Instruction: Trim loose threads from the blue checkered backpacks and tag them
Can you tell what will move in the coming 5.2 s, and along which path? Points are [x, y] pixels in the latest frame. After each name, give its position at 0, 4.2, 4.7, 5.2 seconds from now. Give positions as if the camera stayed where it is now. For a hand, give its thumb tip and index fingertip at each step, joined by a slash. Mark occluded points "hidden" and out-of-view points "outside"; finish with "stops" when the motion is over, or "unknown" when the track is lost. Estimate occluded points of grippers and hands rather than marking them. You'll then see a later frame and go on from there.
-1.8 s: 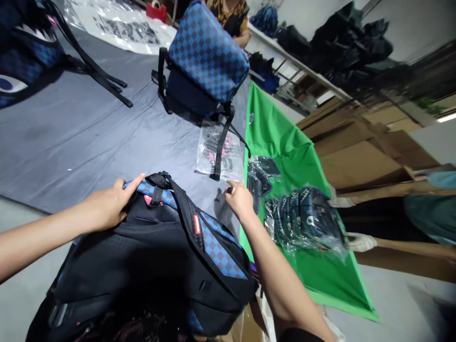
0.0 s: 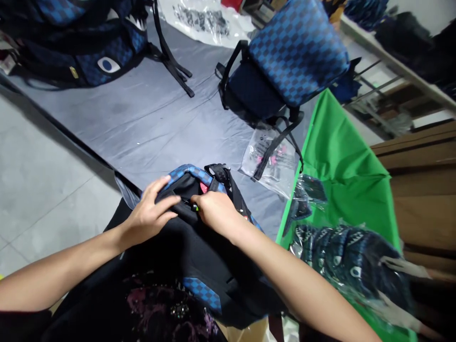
blue checkered backpack: [196, 247] [299, 85] stops
lime green pen-shaped thread trimmer: [195, 206] [251, 205] [176, 195] [223, 206]
right hand: [200, 204]/[193, 205] [249, 197]/[244, 189] [168, 203]/[166, 181] [209, 212]/[215, 199]

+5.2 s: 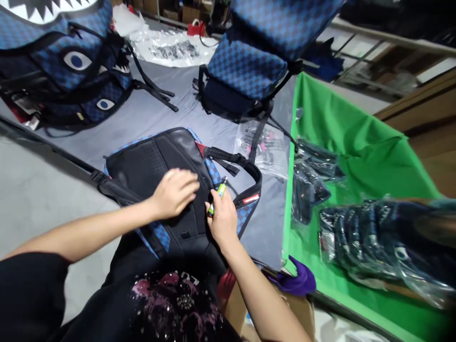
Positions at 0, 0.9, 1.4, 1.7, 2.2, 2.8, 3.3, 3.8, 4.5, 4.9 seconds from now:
blue checkered backpack: [178, 198] [172, 193] [170, 191] stops
lime green pen-shaped thread trimmer: [217, 198] [238, 192] [241, 190] [235, 187] [236, 184] [232, 175] stops
left hand: [190, 199]/[196, 189] [210, 190]/[200, 184] [208, 188]/[206, 187] [209, 187]/[207, 189] [206, 186]/[206, 189] [206, 184]/[205, 188] [206, 185]/[209, 191] [206, 184]/[207, 191] stops
right hand: [206, 205]/[209, 193] [230, 188]/[232, 180] [231, 179]/[229, 186] [221, 179]/[222, 186] [219, 179]/[221, 185] [217, 174]/[219, 183] stops

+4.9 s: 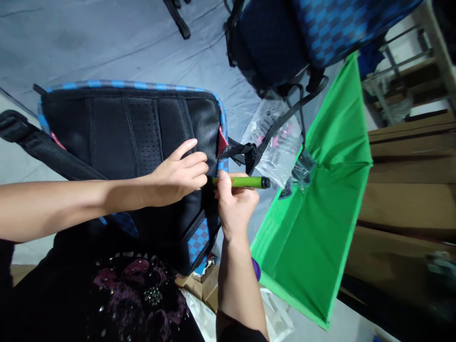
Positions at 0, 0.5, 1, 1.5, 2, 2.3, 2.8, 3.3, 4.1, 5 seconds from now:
blue checkered backpack: [142, 173] [148, 203] [168, 289] [171, 253] [175, 235] [177, 235] [179, 230] [178, 228] [173, 230] [171, 225]
lime green pen-shaped thread trimmer: [242, 182] [236, 223] [269, 335] [195, 285] [220, 244] [219, 228] [212, 214] stops
left hand: [200, 181]/[195, 184] [193, 181]/[182, 161] [201, 249]/[176, 218] [195, 176]/[218, 145] [188, 192]/[244, 165] [194, 186]/[236, 161] [191, 177]/[229, 154] [194, 178]/[229, 154] [198, 179]/[229, 155] [197, 175]/[225, 155]
right hand: [223, 171]/[220, 181] [225, 204]/[243, 180] [219, 278]/[202, 294] [190, 250]/[174, 250] [204, 234]/[208, 221] [207, 226]/[201, 211] [207, 216]/[194, 202] [211, 215]/[188, 204] [202, 208]/[194, 196] [200, 208]/[196, 193]

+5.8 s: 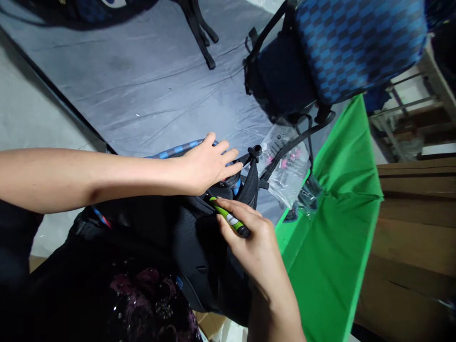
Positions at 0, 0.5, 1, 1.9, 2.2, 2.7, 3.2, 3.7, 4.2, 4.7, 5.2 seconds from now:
blue checkered backpack: [185, 226] [185, 226] [187, 235] [184, 236] [184, 232] [182, 225] [191, 227] stops
lime green pen-shaped thread trimmer: [229, 217] [228, 215] [226, 218] [214, 207] [210, 202] [201, 195] [201, 194] [202, 195] [197, 190] [201, 194] [203, 197]
left hand: [211, 182]/[241, 166] [211, 183]/[242, 168] [187, 187]/[238, 148] [182, 168]/[230, 149] [186, 162]/[225, 141] [183, 163]/[221, 128] [185, 162]/[218, 129] [185, 161]/[218, 131] stops
right hand: [220, 215]/[214, 202] [218, 213]/[210, 201] [218, 216]/[211, 202] [208, 206]/[200, 191] [203, 201]/[195, 185] [194, 193]/[190, 177] [193, 185]/[192, 176] [195, 187]/[192, 177] stops

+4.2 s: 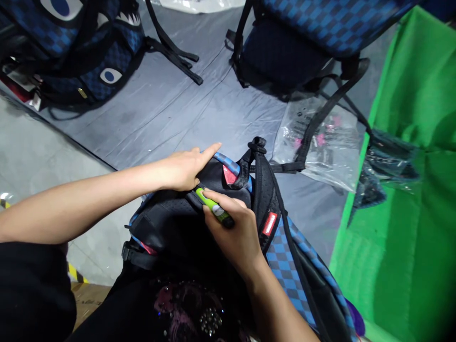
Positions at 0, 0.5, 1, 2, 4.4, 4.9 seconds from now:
blue checkered backpack: [222, 242] [222, 243] [221, 245] [211, 242] hidden [243, 233]
lime green pen-shaped thread trimmer: [214, 206] [219, 210] [222, 212] [216, 205] hidden [417, 199]
right hand: [210, 206]/[202, 193] [210, 206]/[206, 193] [211, 206]/[205, 194] [211, 207]/[205, 197] [322, 157]/[319, 162] [387, 191]/[367, 182]

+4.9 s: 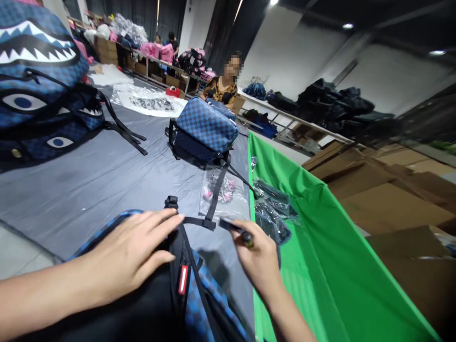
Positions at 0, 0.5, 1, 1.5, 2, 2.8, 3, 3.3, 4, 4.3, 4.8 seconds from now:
blue checkered backpack: [146, 285] outside [98, 323] [113, 325] [107, 317] [102, 310] [107, 302] [101, 310] [96, 327] outside [110, 331]
lime green pen-shaped thread trimmer: [244, 236] [183, 281] [155, 257] [139, 257] [118, 251] [117, 234] [124, 236] [120, 236] [113, 257] [123, 248] [124, 259]
black and pink card tag: [228, 225] [147, 286] [138, 252] hidden hidden hidden hidden hidden hidden hidden hidden
left hand: [162, 249]/[181, 220] [135, 281]/[153, 261] [103, 268]/[118, 256] [106, 260]/[109, 240] [98, 260]/[101, 244] [98, 258]/[103, 246] [100, 259]/[107, 248] [100, 257]/[106, 247] [90, 267]/[100, 249] [97, 260]/[104, 246] [97, 260]/[105, 244]
right hand: [233, 233]/[227, 228] [155, 273]/[162, 285] [152, 263]/[141, 256] [145, 260]/[139, 261] [118, 252]/[111, 252] [107, 245]/[112, 249] [115, 244]/[117, 248] [114, 246]/[115, 250] [107, 264]/[108, 265] [114, 254]/[112, 250] [121, 255]/[117, 257]

